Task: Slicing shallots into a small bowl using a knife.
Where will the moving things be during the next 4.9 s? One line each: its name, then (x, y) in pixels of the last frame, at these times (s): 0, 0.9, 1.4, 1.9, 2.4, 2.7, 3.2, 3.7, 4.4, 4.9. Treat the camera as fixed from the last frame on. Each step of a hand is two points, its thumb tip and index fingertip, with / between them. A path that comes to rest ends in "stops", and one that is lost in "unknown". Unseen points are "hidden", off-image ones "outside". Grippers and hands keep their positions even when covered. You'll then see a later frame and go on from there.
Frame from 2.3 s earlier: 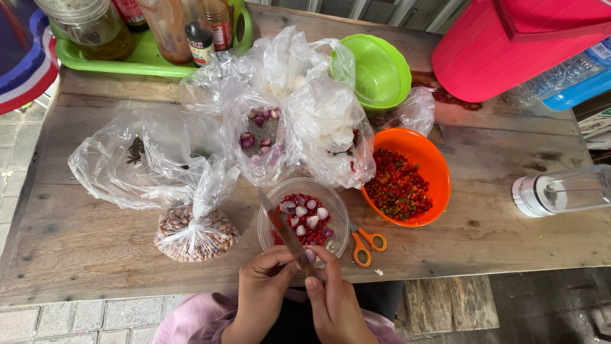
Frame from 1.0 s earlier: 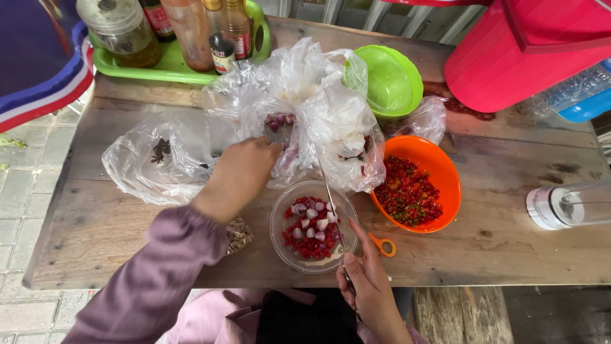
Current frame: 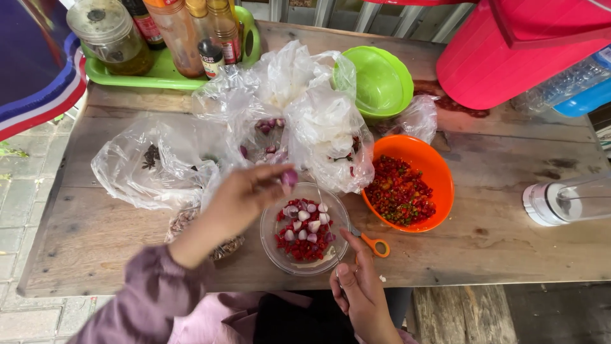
kitchen knife with black handle: (334, 244) (298, 245) (306, 238) (297, 240) (297, 237) (321, 228) (316, 234) (292, 246) (295, 235) (313, 237)
large peeled purple shallot: (288, 178) (310, 251) (309, 257) (306, 255) (302, 255) (290, 251) (291, 243) (301, 249) (302, 253) (292, 251)
left hand: (284, 193)/(296, 172) (303, 259)/(312, 242) (308, 269)/(300, 242) (304, 265)/(304, 251) (301, 268)/(295, 250) (293, 264)/(288, 238) (293, 253)/(292, 234) (300, 259)/(302, 248) (300, 265)/(298, 250) (295, 261)/(296, 240)
right hand: (343, 262)/(342, 230) (320, 285)/(317, 244) (319, 273)/(314, 249) (312, 278)/(312, 248) (311, 272)/(310, 247) (329, 251)/(330, 222) (324, 259)/(334, 223) (310, 280)/(310, 244) (308, 265)/(304, 250) (319, 252)/(327, 220)

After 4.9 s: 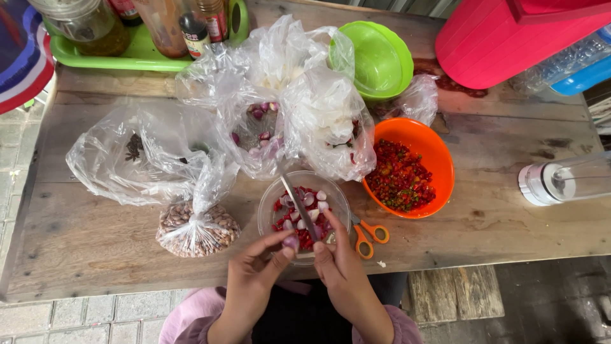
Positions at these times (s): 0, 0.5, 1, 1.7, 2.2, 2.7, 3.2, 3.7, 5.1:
kitchen knife with black handle: (310, 226) (310, 226) (287, 236) (285, 227) (315, 214) (313, 225) (299, 228) (298, 234) (309, 227)
large peeled purple shallot: (290, 244) (285, 235) (302, 241) (305, 243) (285, 238) (297, 233) (304, 238) (307, 240) (310, 244)
left hand: (293, 253)/(293, 231) (287, 242)/(288, 223) (299, 246)/(299, 233) (300, 251)/(300, 236) (284, 246)/(282, 228) (293, 237)/(289, 224) (298, 242)/(299, 226) (306, 247)/(304, 230) (304, 251)/(303, 234)
right hand: (318, 242)/(324, 208) (322, 253)/(327, 216) (309, 273)/(306, 234) (304, 258)/(307, 235) (323, 239)/(318, 221) (328, 256)/(321, 239) (320, 272)/(312, 232) (317, 272)/(314, 230) (314, 256)/(306, 241)

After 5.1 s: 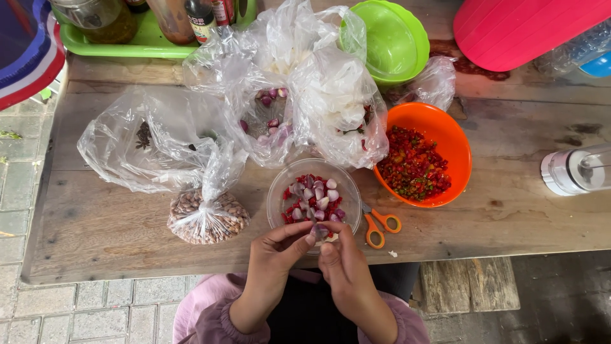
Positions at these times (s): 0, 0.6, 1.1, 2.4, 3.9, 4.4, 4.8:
kitchen knife with black handle: (319, 215) (342, 216) (340, 211) (354, 216) (298, 218) (307, 220) (316, 218)
large peeled purple shallot: (320, 232) (299, 223) hidden hidden hidden hidden hidden
peeled purple shallot: (273, 122) (273, 122) (273, 122) (296, 154) (315, 233) (319, 229) (322, 233)
left hand: (314, 239)/(313, 222) (302, 233)/(297, 216) (287, 207)/(285, 191) (294, 166)/(299, 151) (308, 241)/(306, 234) (311, 237)/(308, 225) (315, 240)/(314, 234)
right hand: (324, 244)/(316, 229) (350, 223)/(332, 200) (352, 227)/(342, 204) (369, 243)/(359, 210) (319, 256)/(319, 227) (324, 253)/(322, 226) (327, 243)/(315, 229)

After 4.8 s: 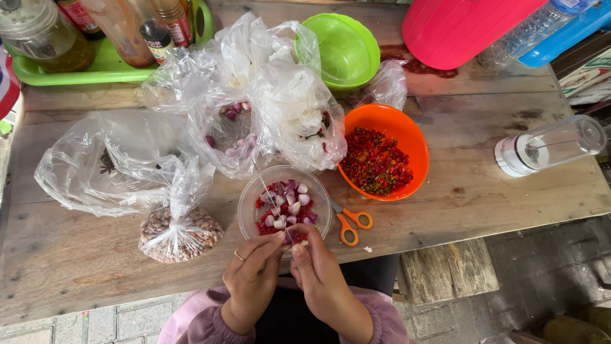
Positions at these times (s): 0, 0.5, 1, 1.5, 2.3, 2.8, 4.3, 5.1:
kitchen knife with black handle: (284, 223) (287, 215) (279, 215) (276, 216) (294, 218) (273, 222) (275, 215) (295, 214)
peeled purple shallot: (289, 236) (279, 229) (280, 230) (280, 230) (275, 224) (284, 230) (283, 229) (290, 231)
left hand: (285, 244)/(282, 238) (278, 237)/(273, 226) (286, 240)/(278, 222) (284, 240)/(277, 225) (276, 234)/(272, 216) (282, 236)/(278, 224) (283, 239)/(276, 225) (294, 241)/(287, 211)
right hand: (295, 245)/(284, 234) (299, 228)/(285, 234) (291, 238)/(280, 229) (290, 243)/(283, 227) (304, 240)/(307, 206) (296, 257)/(289, 226) (290, 248)/(288, 225) (308, 230)/(290, 224)

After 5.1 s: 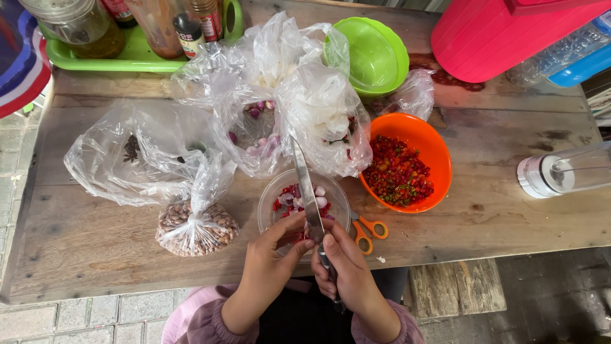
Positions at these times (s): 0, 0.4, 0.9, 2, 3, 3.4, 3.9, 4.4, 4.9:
kitchen knife with black handle: (314, 218) (330, 212) (348, 217) (353, 221) (312, 225) (302, 235) (297, 225) (304, 217) (324, 215)
peeled dark purple shallot: (233, 138) (233, 138) (233, 138) (295, 192) (309, 231) (310, 234) (313, 238) (306, 233) (301, 233)
left hand: (310, 245)/(306, 214) (311, 247)/(306, 215) (247, 196)/(258, 175) (293, 203)/(303, 189) (311, 243)/(306, 221) (309, 241)/(309, 230) (307, 244)/(308, 232) (309, 242)/(301, 224) (301, 238)/(299, 221)
right hand: (327, 235)/(307, 227) (339, 228)/(322, 213) (358, 233)/(353, 199) (363, 239)/(350, 215) (329, 263)/(323, 226) (322, 271)/(320, 228) (316, 259)/(318, 232) (318, 245)/(312, 228) (332, 231)/(317, 227)

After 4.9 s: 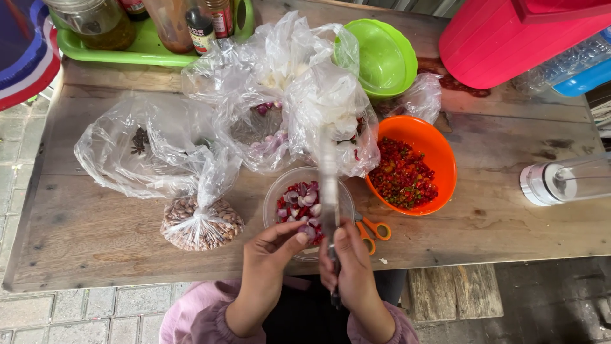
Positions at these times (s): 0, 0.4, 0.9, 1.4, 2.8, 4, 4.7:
kitchen knife with black handle: (329, 215) (327, 223) (298, 226) (297, 224) (297, 225) (336, 215) (310, 214)
peeled dark purple shallot: (306, 232) (281, 220) (307, 233) (311, 237) (307, 230) (310, 247) (303, 214)
left hand: (306, 238)/(304, 220) (287, 231)/(284, 207) (309, 240)/(310, 226) (309, 242)/(312, 232) (306, 238)/(304, 222) (316, 258)/(310, 239) (301, 225)/(298, 198)
right hand: (338, 231)/(322, 227) (335, 233)/(339, 201) (318, 266)/(313, 224) (313, 258)/(315, 231) (317, 263)/(314, 225) (343, 229)/(331, 220) (328, 251)/(325, 213)

